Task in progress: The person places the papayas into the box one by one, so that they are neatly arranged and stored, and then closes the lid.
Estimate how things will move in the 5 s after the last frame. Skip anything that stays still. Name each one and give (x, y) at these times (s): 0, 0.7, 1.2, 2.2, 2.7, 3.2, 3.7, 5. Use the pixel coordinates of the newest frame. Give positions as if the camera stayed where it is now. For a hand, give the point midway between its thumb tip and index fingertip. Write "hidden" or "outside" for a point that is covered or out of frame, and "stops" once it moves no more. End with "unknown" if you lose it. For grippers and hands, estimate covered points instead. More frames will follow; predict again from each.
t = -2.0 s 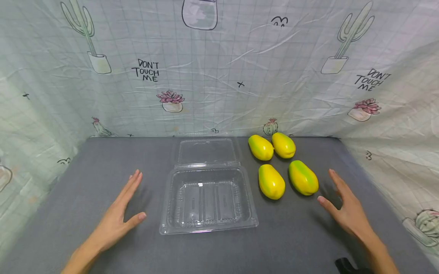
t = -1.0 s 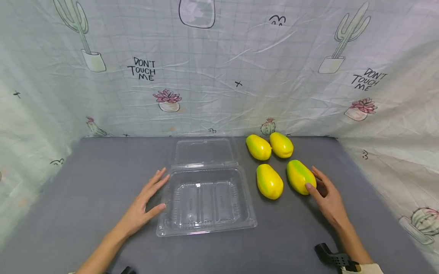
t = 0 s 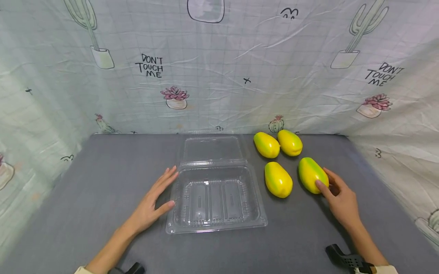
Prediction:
yellow-green papaya: (313, 176) (317, 171) (313, 163) (272, 156) (256, 158) (231, 165) (212, 171) (198, 185)
right hand: (320, 177) (324, 174) (322, 170) (280, 163) (263, 166) (237, 173) (219, 179) (201, 187)

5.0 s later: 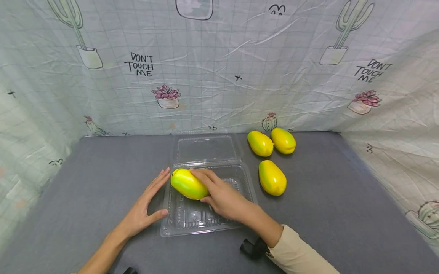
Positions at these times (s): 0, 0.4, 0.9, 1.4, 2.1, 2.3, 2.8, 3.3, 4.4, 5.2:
right hand: (193, 186) (194, 185) (194, 185) (195, 184) (196, 184) (197, 183) (215, 177) (256, 163) (281, 164) (275, 174)

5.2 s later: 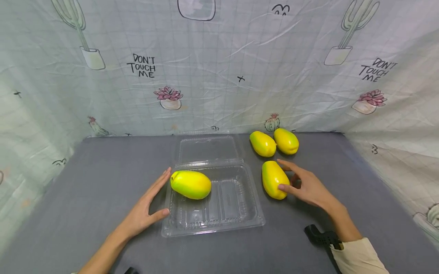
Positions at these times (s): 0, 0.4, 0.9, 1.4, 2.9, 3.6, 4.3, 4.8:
yellow-green papaya: (276, 180) (274, 181) (275, 181) (274, 182) (248, 165) (234, 167) (226, 176) (224, 179)
right hand: (278, 175) (277, 177) (277, 178) (277, 178) (254, 168) (239, 171) (229, 179) (226, 182)

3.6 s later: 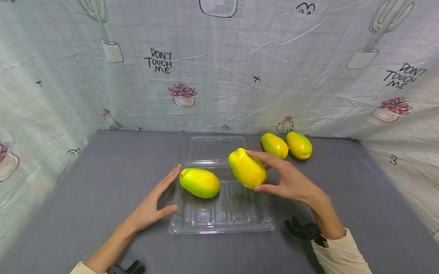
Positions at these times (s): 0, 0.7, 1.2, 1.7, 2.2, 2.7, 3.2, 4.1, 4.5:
yellow-green papaya: (248, 169) (238, 177) (236, 180) stops
right hand: (252, 173) (240, 181) (237, 183) stops

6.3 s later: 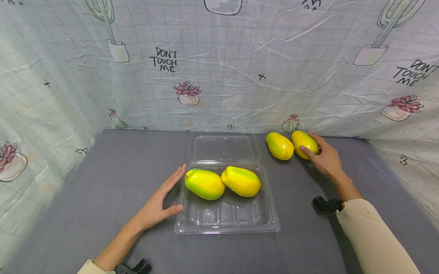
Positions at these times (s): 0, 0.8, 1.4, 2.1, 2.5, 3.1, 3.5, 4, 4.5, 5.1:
yellow-green papaya: (305, 145) (308, 144) (308, 139) (291, 140) (276, 147) (258, 155) (248, 163) (234, 178) (220, 192) (210, 201)
right hand: (306, 140) (310, 139) (310, 137) (293, 143) (279, 151) (261, 161) (251, 167) (235, 184) (221, 196) (211, 205)

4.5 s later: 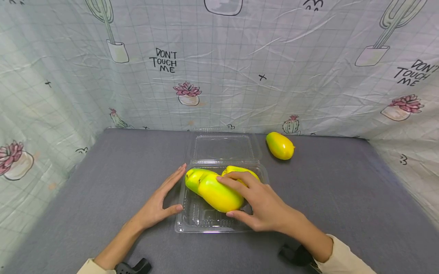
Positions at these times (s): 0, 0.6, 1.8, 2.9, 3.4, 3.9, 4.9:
yellow-green papaya: (220, 193) (211, 202) (207, 210) stops
right hand: (222, 197) (211, 206) (209, 211) (210, 211) (224, 190) (245, 167) (273, 144)

